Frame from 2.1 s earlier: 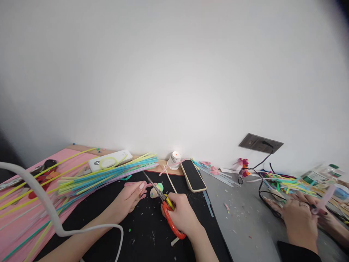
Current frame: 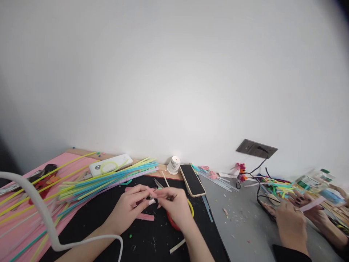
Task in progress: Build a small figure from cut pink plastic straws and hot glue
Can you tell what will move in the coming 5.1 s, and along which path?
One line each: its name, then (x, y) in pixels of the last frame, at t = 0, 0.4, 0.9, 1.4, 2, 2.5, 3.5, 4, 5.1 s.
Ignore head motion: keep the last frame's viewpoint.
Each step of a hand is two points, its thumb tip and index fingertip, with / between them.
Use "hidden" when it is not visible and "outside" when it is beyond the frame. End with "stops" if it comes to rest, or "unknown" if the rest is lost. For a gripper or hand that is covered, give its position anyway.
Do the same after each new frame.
pink plastic straw: (153, 194) (145, 193) (148, 195) (153, 197) (158, 200) stops
left hand: (152, 199)/(158, 197) (147, 188)/(150, 190) (149, 191)/(153, 185) (150, 195)/(157, 188) (154, 203)/(159, 211) (153, 205)/(157, 213) (149, 203)/(157, 203) (150, 201)/(155, 204) (155, 198)/(155, 202)
right hand: (159, 197)/(155, 195) (149, 208)/(144, 204) (158, 199)/(157, 199) (158, 199)/(158, 200) (160, 194)/(160, 200) (158, 195)/(158, 200) (161, 194)/(163, 201) (160, 194)/(162, 202) (158, 199)/(158, 207)

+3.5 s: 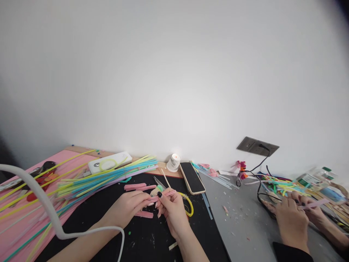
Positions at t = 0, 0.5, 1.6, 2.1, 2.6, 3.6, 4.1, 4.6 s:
left hand: (148, 201)/(156, 201) (148, 199)/(153, 202) (153, 195)/(153, 200) (152, 199)/(155, 203) (153, 202)/(154, 210) (153, 202)/(155, 207) (157, 203)/(160, 203) (157, 207)/(160, 204)
right hand: (160, 192)/(161, 199) (159, 192)/(161, 199) (157, 197)/(157, 204) (159, 195)/(159, 202) (158, 198)/(158, 207) (160, 193)/(159, 205) (162, 192)/(163, 207) (162, 192)/(165, 208)

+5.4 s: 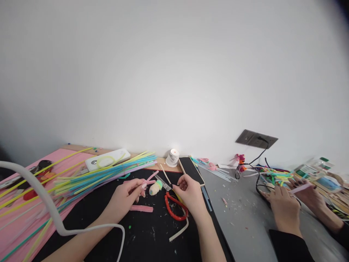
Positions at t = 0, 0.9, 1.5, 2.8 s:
red and yellow handled scissors: (171, 191) (176, 182) (168, 187) (161, 195)
pink plastic straw: (149, 179) (144, 176) (142, 175) (147, 178)
left hand: (146, 185)/(148, 190) (143, 182)/(144, 181) (141, 180)/(142, 180) (142, 184)/(146, 185)
right hand: (174, 188)/(179, 188) (179, 188)/(184, 190) (165, 196)/(173, 195) (160, 206)/(169, 204)

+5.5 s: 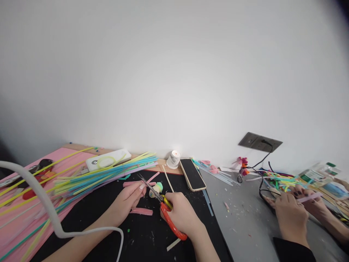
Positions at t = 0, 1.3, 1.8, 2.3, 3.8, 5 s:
red and yellow handled scissors: (162, 202) (159, 203) hidden hidden (170, 189) (170, 189)
pink plastic straw: (150, 180) (149, 181) (150, 179) (139, 173) (153, 197) (155, 196)
left hand: (146, 185)/(143, 197) (146, 183)/(143, 195) (146, 182)/(147, 190) (136, 175)/(140, 177) (152, 197)/(150, 196) (150, 196)/(152, 197)
right hand: (169, 211)/(172, 212) (253, 199)/(262, 216) unknown

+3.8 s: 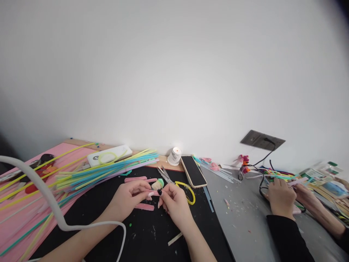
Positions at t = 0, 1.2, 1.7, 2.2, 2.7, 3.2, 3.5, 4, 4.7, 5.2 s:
left hand: (153, 193)/(152, 192) (152, 192)/(153, 193) (153, 192)/(155, 188) (154, 193)/(154, 196) (150, 193)/(153, 194) (145, 193)/(152, 196) (148, 193)/(153, 193) (150, 193)/(151, 197) (147, 190)/(150, 192) (148, 193)/(152, 195)

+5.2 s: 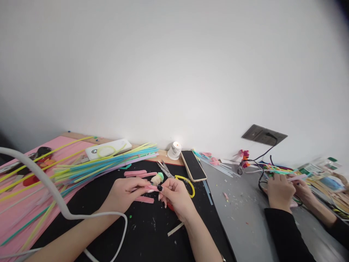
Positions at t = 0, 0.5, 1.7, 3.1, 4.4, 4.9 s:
pink plastic straw: (154, 188) (155, 190) (160, 181) (156, 185) (160, 173) (150, 185)
flat panel of glued pink straws: (143, 199) (143, 199) (144, 199) (152, 188) (151, 192) (146, 184)
left hand: (148, 187)/(153, 188) (146, 189)/(154, 190) (147, 197)/(145, 195) (150, 186)/(157, 183) (150, 185)/(154, 179) (154, 184)/(154, 188)
right hand: (159, 186)/(162, 192) (161, 187)/(165, 193) (169, 181)/(171, 186) (164, 182)/(167, 187) (174, 174)/(173, 177) (153, 192)/(152, 191)

